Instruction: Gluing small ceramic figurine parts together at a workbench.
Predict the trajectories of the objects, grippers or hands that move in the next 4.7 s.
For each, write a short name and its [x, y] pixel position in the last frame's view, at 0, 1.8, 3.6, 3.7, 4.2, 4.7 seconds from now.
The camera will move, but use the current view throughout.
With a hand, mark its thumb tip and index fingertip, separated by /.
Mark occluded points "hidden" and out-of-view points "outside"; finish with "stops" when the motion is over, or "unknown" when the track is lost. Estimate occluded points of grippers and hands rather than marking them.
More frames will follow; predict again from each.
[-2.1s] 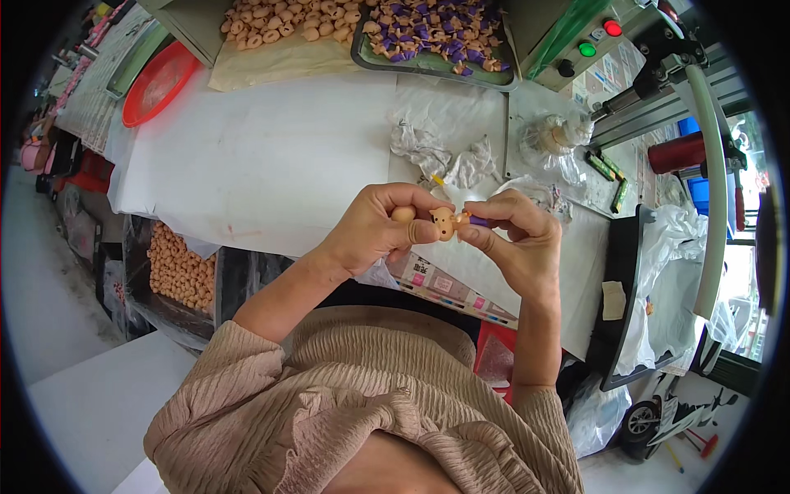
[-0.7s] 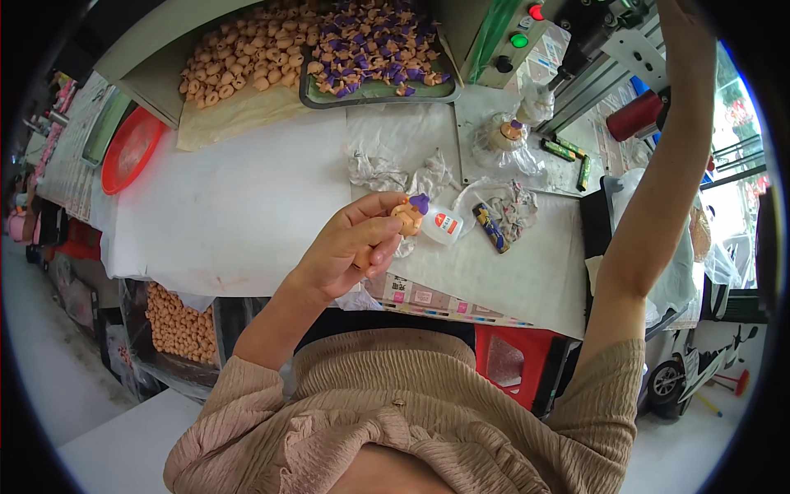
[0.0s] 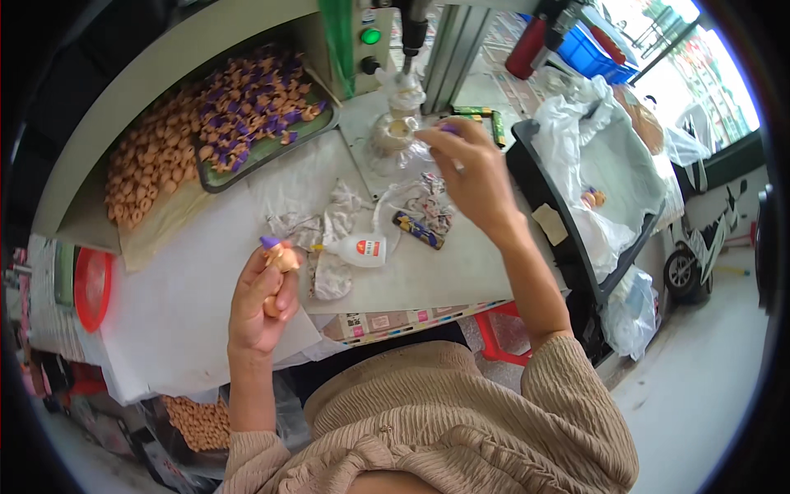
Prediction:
white glue bottle with yellow nozzle: [363, 249] [363, 249] [399, 273] [395, 274] [402, 276] [399, 283]
long pale press lever: hidden outside [524, 61] stops
peach figurine head: [284, 261] [385, 133] hidden hidden hidden hidden
left hand: [269, 268]/[283, 242] [386, 144]/[373, 128] [295, 300]/[307, 274] [295, 300]/[308, 275] [299, 299]/[308, 274] [306, 301]/[309, 270]

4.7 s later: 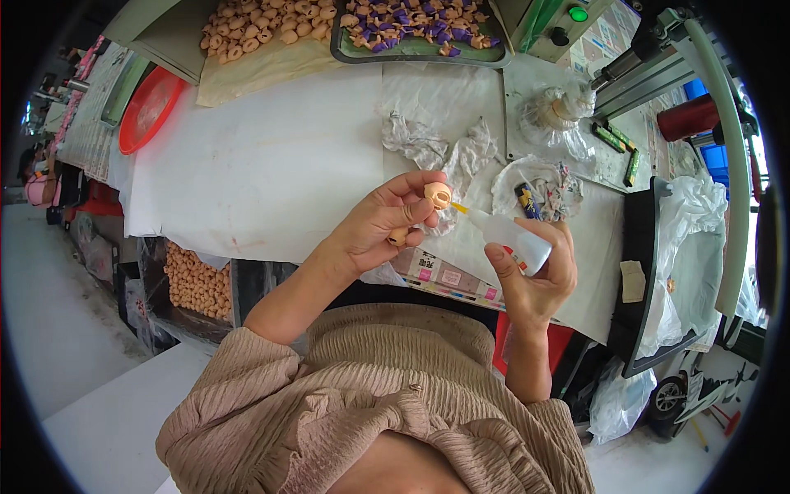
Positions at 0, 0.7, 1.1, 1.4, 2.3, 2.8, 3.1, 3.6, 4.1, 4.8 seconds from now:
white glue bottle with yellow nozzle: [516, 242] [518, 243] [500, 211] [471, 201] [480, 192] stops
peach figurine head: hidden hidden hidden hidden hidden hidden hidden hidden [575, 103] [668, 171]
purple figurine body: hidden hidden hidden hidden hidden hidden hidden hidden [582, 96] [678, 169]
peach figurine head: [437, 195] [437, 194] [414, 182] [366, 156] [358, 149] [417, 182] [426, 195] [425, 184] [430, 178] [418, 149]
purple figurine body: hidden hidden hidden hidden [418, 83] [446, 185] [451, 193] [443, 173] [442, 164] [416, 129]
peach figurine head: [397, 236] [396, 235] [373, 226] [337, 213] [330, 203] [378, 226] hidden hidden hidden hidden
left hand: [428, 204]/[442, 176] [428, 208]/[441, 176] [401, 199]/[416, 159] [344, 169]/[374, 137] [338, 164]/[368, 144] [411, 191]/[425, 166] [424, 200]/[433, 177] [424, 191]/[433, 173] [422, 184]/[432, 165] [409, 146]/[423, 129]
right hand: [485, 247]/[519, 226] [491, 245]/[523, 226] [483, 216]/[507, 200] [460, 206]/[479, 190] [417, 95]/[410, 82] [446, 197]/[446, 172] [451, 204]/[448, 179] [603, 132]/[601, 109] unknown

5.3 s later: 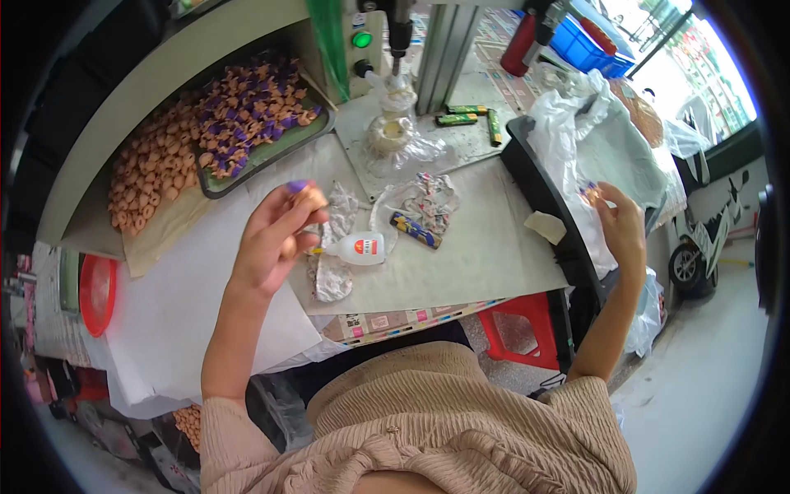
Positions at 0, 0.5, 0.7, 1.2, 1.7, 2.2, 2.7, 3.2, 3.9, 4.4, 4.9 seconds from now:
white glue bottle with yellow nozzle: [360, 248] [360, 248] [360, 248] [360, 248] [360, 248] [389, 265] [409, 270] [392, 277] [389, 282] [390, 289] [386, 292]
long pale press lever: hidden hidden hidden outside [524, 59] stops
peach figurine head: [311, 200] [399, 133] [399, 135] [380, 134] hidden hidden hidden hidden hidden hidden hidden
purple figurine body: [299, 188] [400, 125] [398, 126] hidden hidden hidden hidden hidden hidden hidden hidden
peach figurine head: hidden hidden hidden hidden [279, 217] [264, 278] [309, 285] [313, 284] stops
left hand: [306, 202]/[311, 187] [401, 134]/[388, 124] [402, 140]/[391, 127] [395, 144]/[383, 127] [272, 203]/[279, 190] [247, 281]/[265, 258] [294, 289]/[303, 267] [306, 294]/[309, 266] [308, 294]/[310, 267] [316, 300]/[308, 271] unknown
right hand: [598, 199]/[600, 183] [542, 173]/[536, 153] [487, 63]/[485, 40] unknown

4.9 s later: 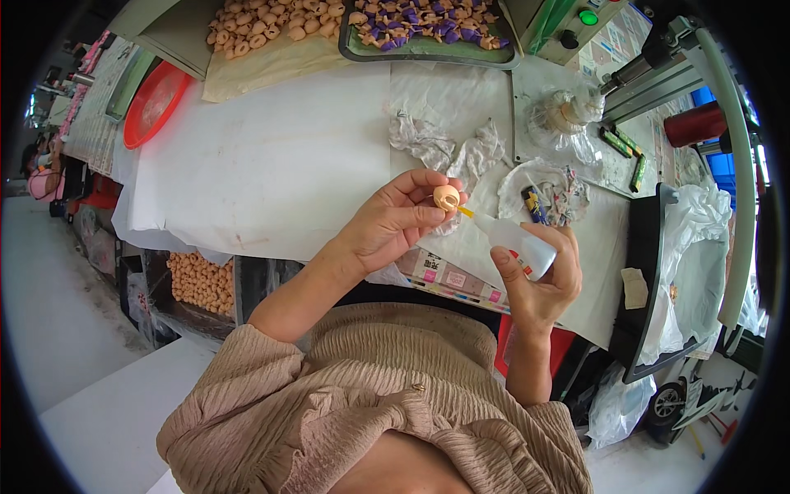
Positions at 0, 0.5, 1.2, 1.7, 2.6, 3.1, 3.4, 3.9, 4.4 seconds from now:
white glue bottle with yellow nozzle: [525, 250] [524, 252] [519, 213] [482, 198] stops
peach figurine head: [446, 197] [446, 197] [428, 173] [344, 147] [362, 162] [430, 188] [437, 204] [425, 184] [415, 173]
purple figurine body: hidden hidden hidden hidden [442, 71] [459, 193] [461, 211] [445, 175] [429, 160]

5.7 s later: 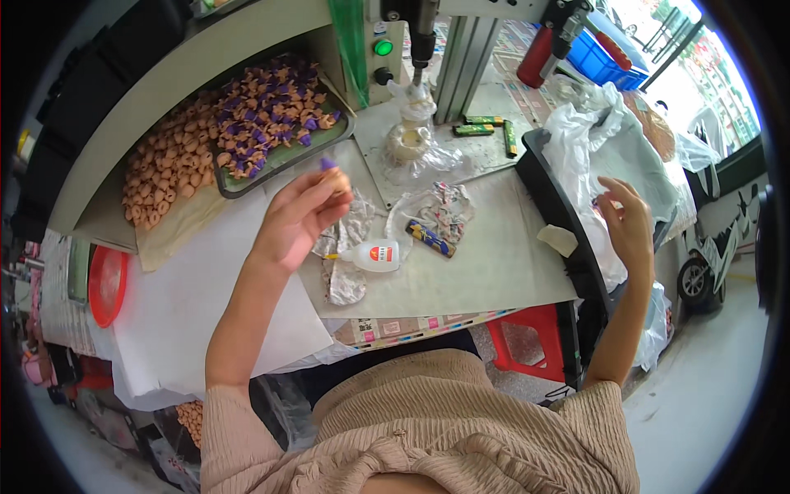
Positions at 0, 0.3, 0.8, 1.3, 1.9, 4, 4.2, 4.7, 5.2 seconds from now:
white glue bottle with yellow nozzle: [375, 256] [375, 256] [375, 256] [375, 256] [375, 256] [393, 281] [405, 282] [423, 286] [402, 294]
long pale press lever: hidden hidden hidden outside [541, 70] stops
peach figurine head: [337, 183] [405, 139] [411, 140] [380, 145] hidden hidden hidden hidden hidden
purple figurine body: [328, 167] [404, 131] [410, 132] hidden hidden hidden hidden hidden hidden
handful of peach figurine heads: hidden hidden hidden hidden hidden [260, 294] [295, 313] [314, 317] [316, 317]
left hand: [328, 184]/[340, 174] [411, 140]/[403, 129] [412, 147]/[402, 131] [396, 153]/[384, 134] [190, 160]/[176, 146] [247, 276]/[259, 254] [285, 298]/[297, 272] [298, 296]/[310, 277] [310, 304]/[317, 280]
right hand: [605, 195]/[606, 176] [563, 219]/[555, 192] [449, 6]/outside unknown

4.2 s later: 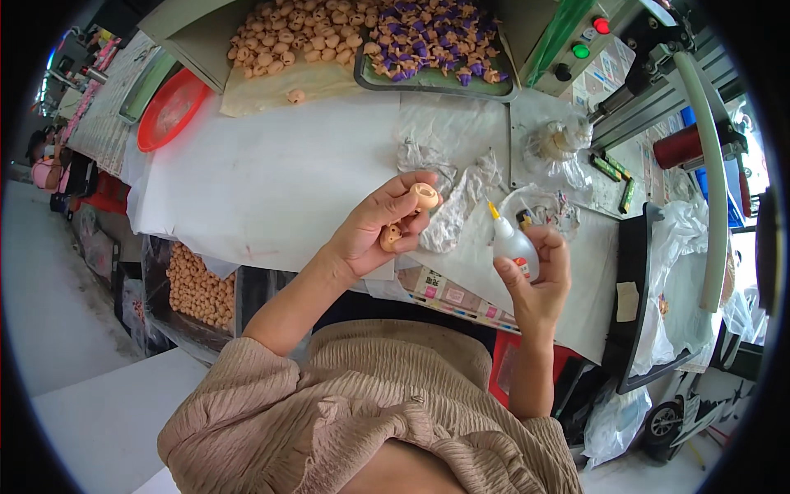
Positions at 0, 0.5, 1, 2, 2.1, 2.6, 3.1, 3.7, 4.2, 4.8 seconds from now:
white glue bottle with yellow nozzle: [513, 249] [538, 260] [515, 256] [514, 262] [514, 264] [512, 264] [513, 265] [518, 265] [485, 220] [459, 211]
handful of peach figurine heads: [407, 215] [419, 230] [422, 232] [423, 231] [424, 232] [425, 232] [425, 232] [425, 231] [411, 230] [376, 218]
left hand: [410, 194]/[432, 178] [418, 201]/[438, 191] [428, 215]/[443, 197] [432, 221]/[442, 200] [433, 223]/[442, 200] [436, 230]/[443, 199] [436, 231]/[443, 200] [436, 229]/[443, 198] [410, 208]/[431, 201] [370, 184]/[410, 190]
right hand: [494, 258]/[524, 233] [505, 266]/[541, 244] [484, 263]/[519, 238] [488, 264]/[519, 244] [488, 267]/[519, 247] [483, 268]/[517, 247] [485, 269]/[517, 248] [495, 267]/[523, 250] [480, 226]/[500, 214] [451, 109]/[449, 95]

